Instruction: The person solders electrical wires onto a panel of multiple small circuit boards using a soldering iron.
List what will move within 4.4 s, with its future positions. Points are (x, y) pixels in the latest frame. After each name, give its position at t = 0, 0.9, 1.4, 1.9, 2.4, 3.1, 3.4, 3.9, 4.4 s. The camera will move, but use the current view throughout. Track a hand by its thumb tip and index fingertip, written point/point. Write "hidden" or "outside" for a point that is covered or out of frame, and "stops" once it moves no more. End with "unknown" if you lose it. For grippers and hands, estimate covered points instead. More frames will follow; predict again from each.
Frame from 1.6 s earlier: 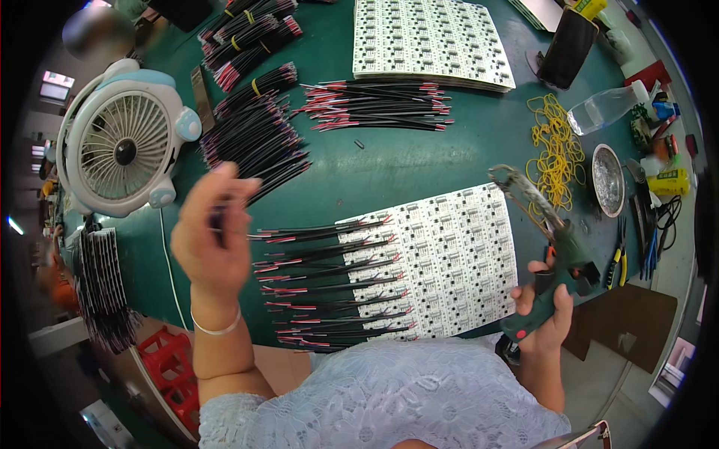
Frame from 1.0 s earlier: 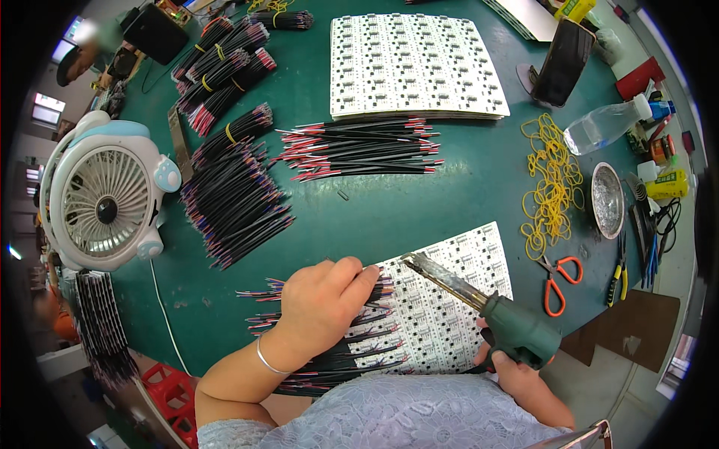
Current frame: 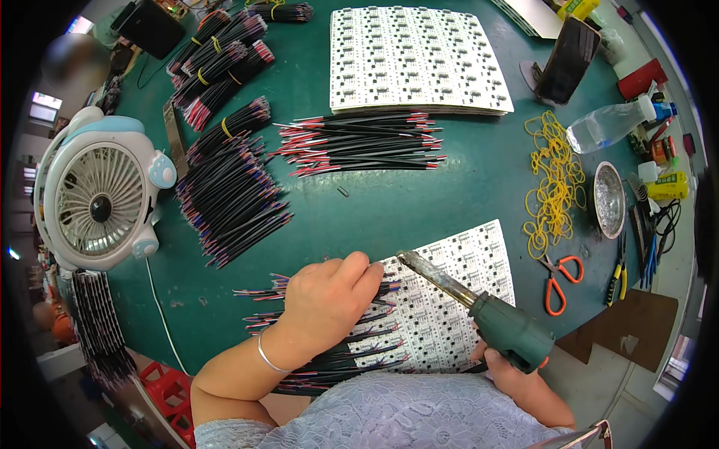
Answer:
green soldering gun: (488, 312) (506, 313) (520, 310) (493, 327) (475, 325) (475, 329) (475, 332) (503, 334) (487, 342)
bunch of black wires with purple tips: (326, 288) (323, 285) (311, 312) (332, 301) (333, 300) (334, 298) (336, 302) (336, 319) (342, 320)
left hand: (360, 285)/(371, 270) (359, 289)/(372, 274) (333, 289)/(343, 265) (366, 304)/(381, 286) (367, 304)/(383, 286) (365, 302)/(384, 290) (372, 306)/(377, 295) (369, 322)/(381, 303) (372, 321)/(386, 299)
right hand: (472, 357)/(472, 336) (483, 356)/(480, 328) (505, 352)/(505, 309) (486, 365)/(483, 339) (470, 366)/(473, 345) (471, 369)/(472, 348) (473, 368)/(473, 349) (488, 368)/(484, 348) (481, 372)/(481, 355)

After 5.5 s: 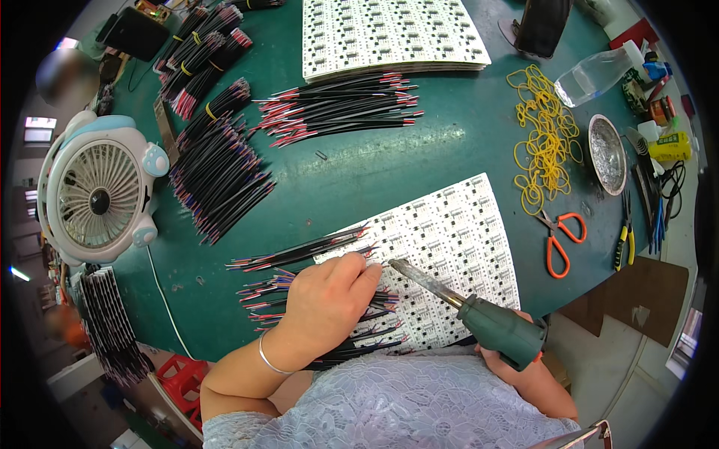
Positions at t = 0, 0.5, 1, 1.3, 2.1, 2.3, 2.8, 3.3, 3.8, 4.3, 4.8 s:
green soldering gun: (476, 313) (501, 311) (495, 317) (485, 319) (481, 319) (478, 320) (487, 325) (477, 326) (495, 331) (484, 335) (475, 335)
bunch of black wires with purple tips: (330, 288) (334, 290) (335, 304) (336, 304) (338, 302) (338, 302) (338, 302) (335, 302) (339, 305) (344, 316) (342, 312)
left hand: (360, 286)/(377, 269) (363, 289)/(376, 268) (368, 304)/(376, 287) (364, 302)/(382, 284) (363, 304)/(379, 287) (364, 303)/(379, 287) (365, 303)/(380, 286) (368, 302)/(380, 287) (367, 304)/(381, 289) (372, 316)/(388, 300) (375, 312)/(389, 297)
right hand: (479, 345)/(476, 329) (482, 346)/(479, 324) (484, 350)/(481, 330) (479, 352)/(477, 336) (474, 355)/(474, 336) (477, 353)/(476, 334) (483, 351)/(479, 331) (480, 353)/(476, 336) (478, 358)/(479, 336) stops

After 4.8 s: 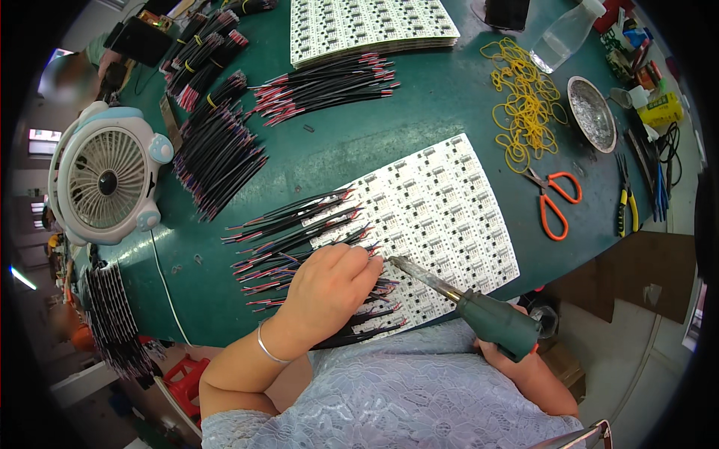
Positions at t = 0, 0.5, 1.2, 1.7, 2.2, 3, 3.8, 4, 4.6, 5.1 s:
green soldering gun: (474, 308) (473, 307) (471, 305) (495, 307) (478, 307) (479, 309) (616, 256) (634, 202) (500, 320) (488, 327)
bunch of black wires with purple tips: (331, 281) (331, 280) (330, 279) (332, 281) (332, 283) (335, 289) (339, 291) (348, 326) (338, 304) (338, 307)
left hand: (365, 280)/(378, 264) (362, 279)/(378, 265) (363, 279)/(379, 266) (364, 281)/(380, 267) (361, 284)/(381, 268) (366, 284)/(380, 268) (365, 290)/(376, 276) (364, 316)/(371, 297) (371, 298)/(381, 282) (372, 304)/(383, 287)
right hand: (479, 334)/(474, 314) (473, 340)/(472, 320) (468, 343)/(472, 318) (484, 338)/(481, 315) (475, 346)/(476, 325) (472, 343)/(475, 321) (590, 288)/(595, 252) (617, 238)/(621, 218) (487, 351)/(485, 328) (477, 348)/(475, 337)

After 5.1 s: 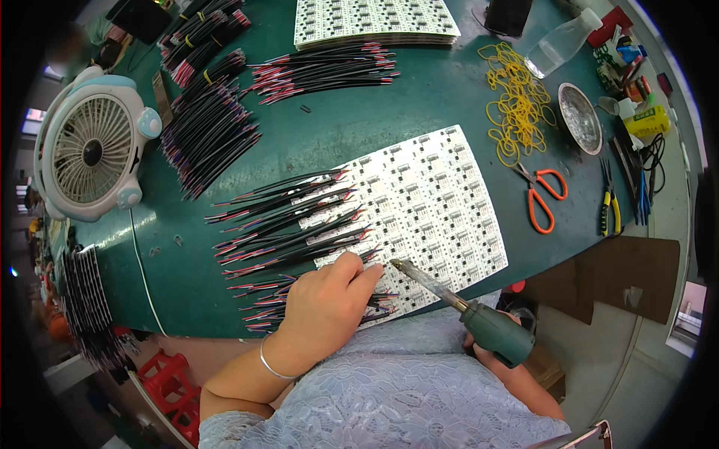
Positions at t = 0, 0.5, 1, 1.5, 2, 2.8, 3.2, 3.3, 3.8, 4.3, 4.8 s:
green soldering gun: (476, 318) (470, 320) (474, 323) (471, 324) (474, 325) (479, 321) (502, 249) (481, 244) (480, 232) (480, 319) (466, 320)
white circuit board panel: (406, 223) (406, 223) (406, 223) (406, 223) (406, 223) (406, 223) (406, 223) (406, 223) (388, 208) stops
right hand: (465, 339)/(464, 328) (464, 333)/(464, 329) (465, 337)/(463, 330) (467, 339)/(467, 330) (471, 339)/(470, 332) (467, 346)/(469, 328) (505, 295)/(477, 256) (485, 290)/(457, 253) (480, 281)/(451, 243) (470, 340)/(466, 326) (460, 339)/(465, 321)

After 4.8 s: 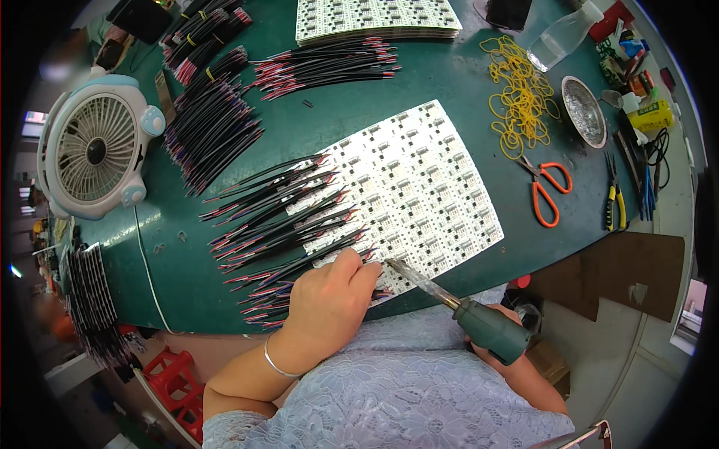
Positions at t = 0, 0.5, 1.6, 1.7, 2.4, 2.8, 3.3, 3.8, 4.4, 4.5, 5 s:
green soldering gun: (470, 315) (478, 318) (511, 309) (512, 308) (484, 328) (474, 331) (484, 330) (479, 332) (540, 283) (544, 226) (515, 188)
bunch of black wires with purple tips: (331, 288) (333, 287) (332, 300) (326, 308) (340, 302) (338, 303) (341, 302) (342, 305) (344, 305) (342, 308) hidden
left hand: (357, 289)/(375, 270) (359, 287)/(375, 271) (356, 293)/(360, 274) (357, 295)/(356, 273) (367, 301)/(383, 288) (370, 298)/(383, 287) (371, 297)/(384, 288) (372, 304)/(388, 292) (373, 303)/(388, 291) (372, 303)/(385, 291) (228, 154)/(238, 132)
right hand: (464, 335)/(468, 317) (469, 333)/(469, 318) (497, 335)/(491, 313) (498, 336)/(492, 314) (476, 350)/(473, 337) (471, 352)/(470, 340) (477, 352)/(475, 339) (476, 351)/(473, 340) (521, 327)/(515, 277) (544, 270)/(521, 226) (519, 226)/(503, 195)

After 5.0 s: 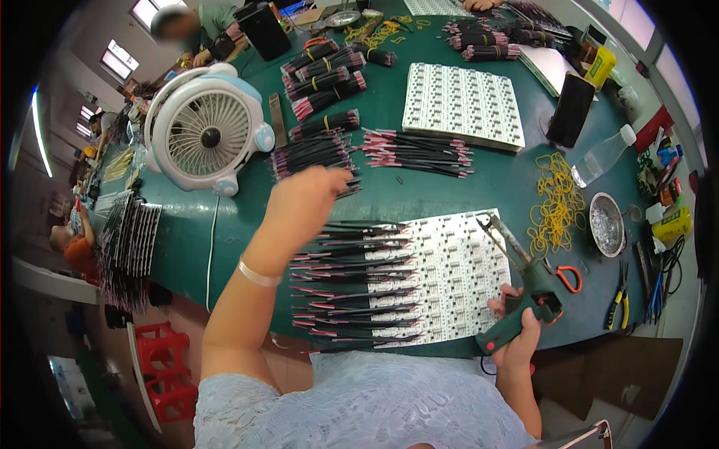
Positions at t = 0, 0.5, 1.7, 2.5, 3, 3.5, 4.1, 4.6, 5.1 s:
green soldering gun: (532, 281) (540, 296) (543, 294) (540, 278) (570, 267) (499, 301) (490, 304) (498, 302) (499, 307)
white circuit board panel: (438, 277) (438, 277) (438, 277) (438, 277) (449, 277) (449, 265) stops
bunch of black wires with red tips: (416, 156) (416, 156) (367, 148) (408, 119) (397, 244) (388, 246) stops
left hand: (337, 196)/(349, 183) (375, 146)/(377, 131) (371, 120)/(374, 107) (422, 130)/(414, 127) (407, 242)/(416, 232) (412, 251)/(425, 237) (414, 250)/(425, 237) (407, 245)/(426, 238) (404, 247)/(425, 238)
right hand: (528, 309)/(523, 285) (531, 322)/(524, 299) (538, 318)/(527, 295) (540, 305)/(527, 283) (556, 305)/(559, 272) (485, 329)/(486, 314) (480, 339)/(487, 319) (486, 330)/(489, 317) (482, 339)/(487, 319)

